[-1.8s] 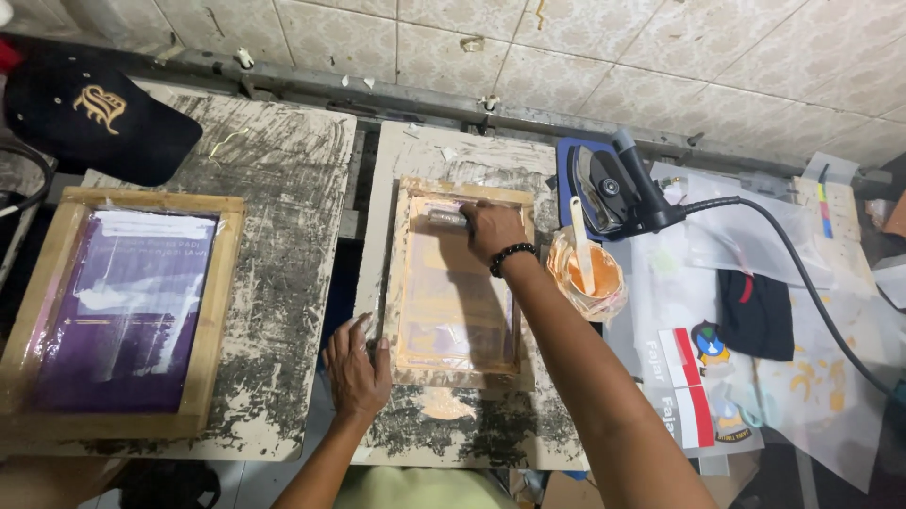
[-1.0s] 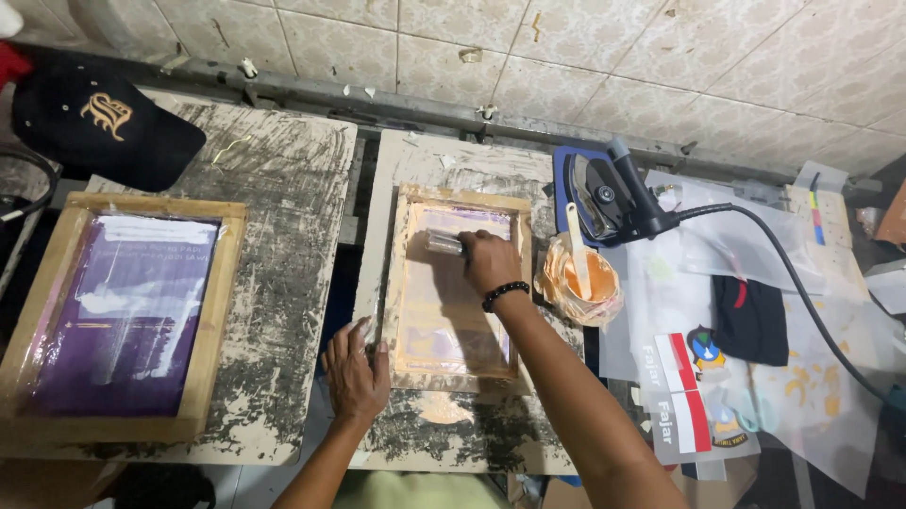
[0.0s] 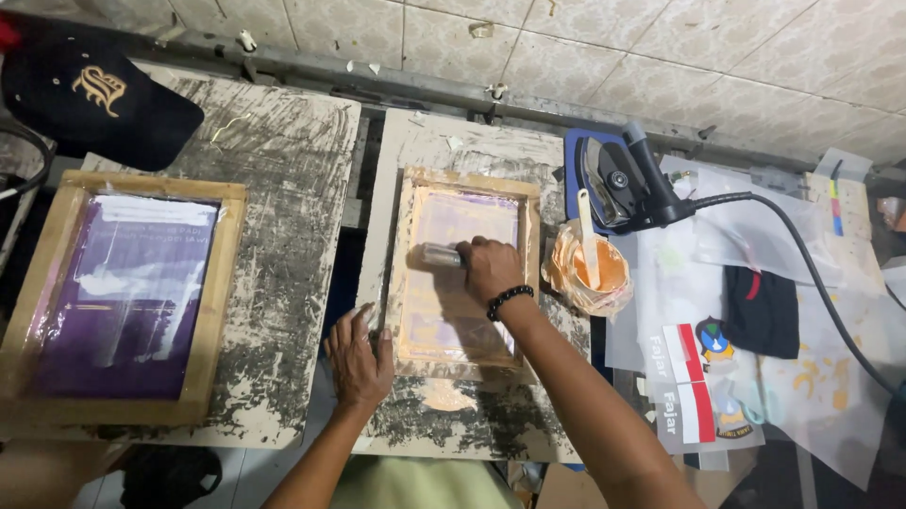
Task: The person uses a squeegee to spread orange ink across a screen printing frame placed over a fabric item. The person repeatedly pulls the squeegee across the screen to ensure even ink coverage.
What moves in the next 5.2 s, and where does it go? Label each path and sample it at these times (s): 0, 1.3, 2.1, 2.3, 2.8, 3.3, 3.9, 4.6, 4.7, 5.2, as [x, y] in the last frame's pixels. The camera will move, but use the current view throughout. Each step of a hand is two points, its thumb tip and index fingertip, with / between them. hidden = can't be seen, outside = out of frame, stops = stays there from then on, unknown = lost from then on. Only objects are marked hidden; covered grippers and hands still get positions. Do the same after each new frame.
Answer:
metal-handled squeegee: [457, 259] [493, 286] [461, 316] [461, 313] [466, 274] [481, 221] [470, 221] [489, 285] [494, 282] [497, 299]
left hand: [383, 330]/[373, 306] [383, 330]/[373, 306] [384, 331]/[374, 304] [382, 330]/[374, 305] [385, 333]/[375, 309] [385, 332]/[375, 306] [382, 330]/[373, 306] [401, 351]/[403, 292] [418, 351]/[425, 294] [426, 375]/[440, 312]
right hand: [472, 268]/[463, 264] [501, 302]/[497, 278] [459, 330]/[450, 309] [457, 327]/[450, 306] [466, 288]/[461, 268] [478, 222]/[477, 202] [486, 224]/[477, 220] [485, 299]/[489, 286] [501, 291]/[500, 286] [521, 295]/[506, 300]

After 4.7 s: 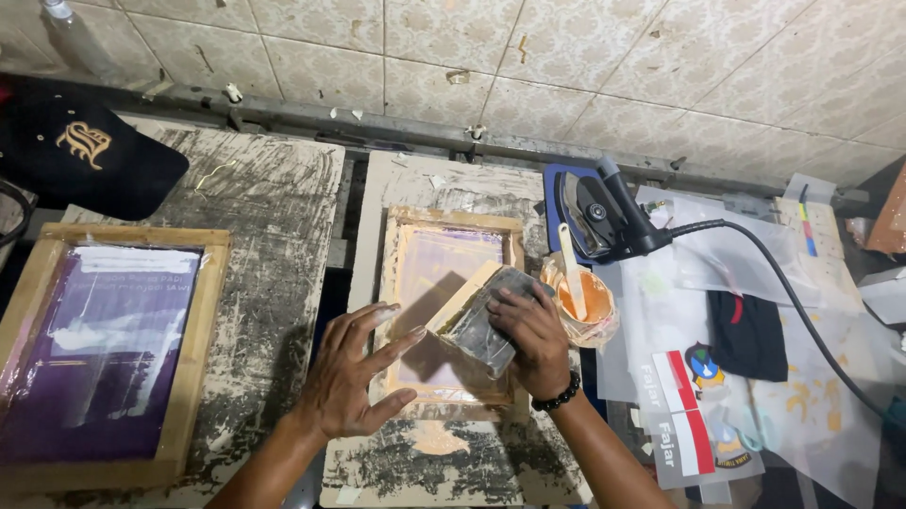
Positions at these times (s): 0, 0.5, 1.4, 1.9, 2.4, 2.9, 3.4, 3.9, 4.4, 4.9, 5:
metal-handled squeegee: [484, 317] [488, 334] [488, 344] [529, 341] [587, 358] [596, 368] [480, 258] [460, 248] [452, 304] [458, 283] [452, 299]
left hand: [410, 391]/[415, 331] [419, 416]/[431, 349] [391, 320]/[454, 301] [413, 297]/[446, 254] [442, 300]/[464, 261] [436, 289]/[427, 286] [397, 350]/[390, 318] [395, 403]/[381, 363] stops
right hand: [491, 325]/[491, 320] [512, 329]/[497, 335] [515, 338]/[501, 351] [520, 357]/[538, 338] [578, 376]/[597, 362] [589, 376]/[604, 367] [494, 277]/[491, 254] [472, 251]/[459, 250] [463, 307]/[454, 305] [459, 307]/[449, 274] [451, 309]/[443, 288]

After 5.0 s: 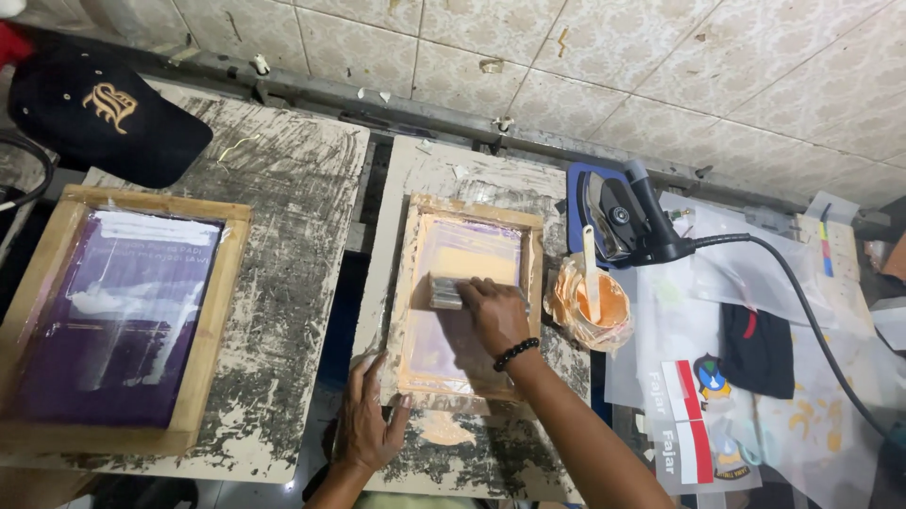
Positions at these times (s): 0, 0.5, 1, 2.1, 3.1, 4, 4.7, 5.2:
metal-handled squeegee: [466, 294] [472, 248] [469, 306] [475, 252] [464, 284] [473, 293] [453, 258] [473, 289]
right hand: [464, 304]/[457, 282] [488, 256]/[476, 255] [475, 310]/[470, 307] [493, 260]/[477, 261] [472, 292]/[463, 272] [488, 303]/[481, 300] [476, 268]/[466, 268] [493, 289]/[481, 295]

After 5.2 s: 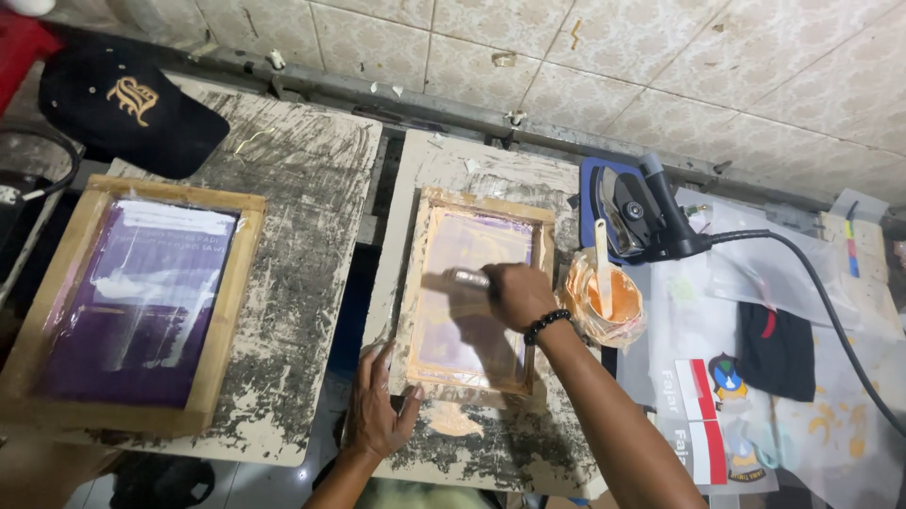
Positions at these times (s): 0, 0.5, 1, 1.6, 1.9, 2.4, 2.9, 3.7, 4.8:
metal-handled squeegee: [478, 281] [478, 279] [478, 249] [459, 322] [505, 272] [523, 282] [515, 293] [468, 312] [495, 226]
left hand: [417, 386]/[395, 341] [417, 387]/[396, 340] [417, 389]/[394, 342] [418, 389]/[395, 342] [416, 388]/[394, 343] [416, 389]/[393, 343] [414, 387]/[391, 341] [396, 382]/[390, 343] [395, 380]/[388, 341]
right hand: [499, 282]/[487, 288] [486, 283]/[480, 275] [496, 256]/[481, 256] [471, 327]/[466, 328] [511, 281]/[504, 253] [519, 283]/[525, 267] [517, 295]/[517, 270] [470, 328]/[453, 297] [509, 229]/[500, 224]

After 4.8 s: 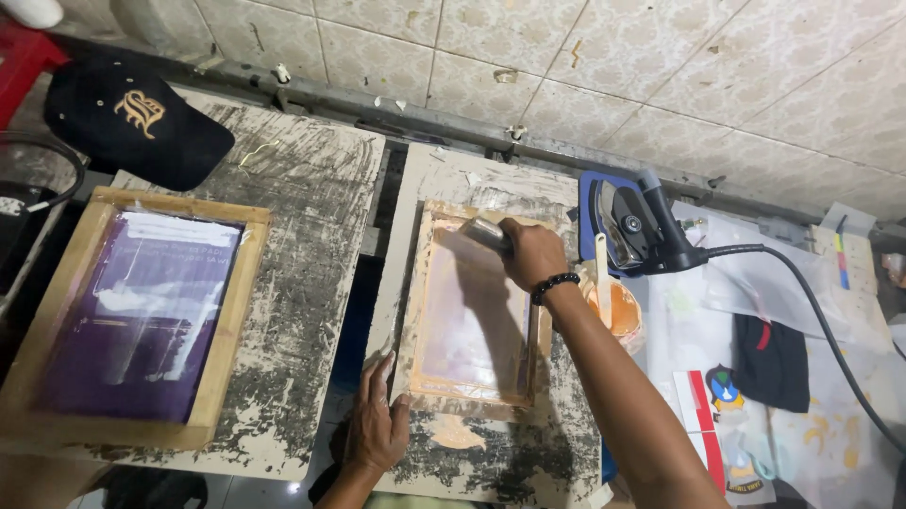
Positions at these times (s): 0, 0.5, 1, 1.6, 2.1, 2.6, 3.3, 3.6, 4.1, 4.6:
metal-handled squeegee: [497, 240] [483, 260] [490, 259] [467, 303] [478, 275] [485, 241] [488, 286] [479, 280] [489, 245] [467, 315]
right hand: [511, 243]/[502, 238] [498, 262]/[490, 264] [501, 257]/[493, 264] [480, 309]/[468, 298] [483, 279]/[474, 266] [498, 244]/[491, 251] [502, 290]/[492, 294] [480, 291]/[476, 269] [500, 246]/[494, 255] [483, 323]/[469, 320]

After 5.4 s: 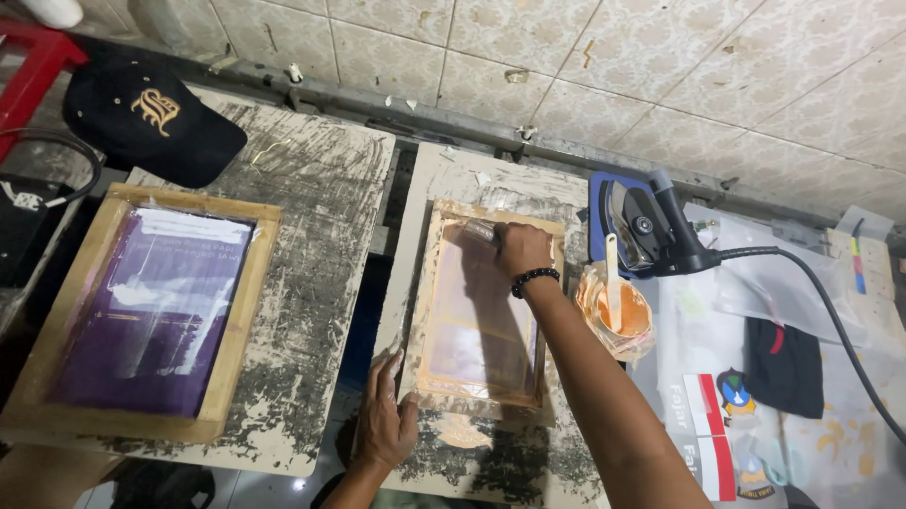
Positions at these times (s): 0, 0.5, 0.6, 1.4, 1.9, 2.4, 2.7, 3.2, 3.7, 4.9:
metal-handled squeegee: [495, 236] [467, 307] [470, 328] [489, 251] [484, 317] [502, 296] [508, 263] [484, 291] [490, 255] [503, 258]
right hand: [509, 243]/[501, 241] [477, 312]/[468, 302] [478, 330]/[475, 330] [508, 256]/[498, 263] [494, 324]/[488, 323] [518, 313]/[510, 299] [520, 278]/[516, 277] [497, 296]/[479, 283] [509, 267]/[494, 261] [518, 267]/[509, 269]

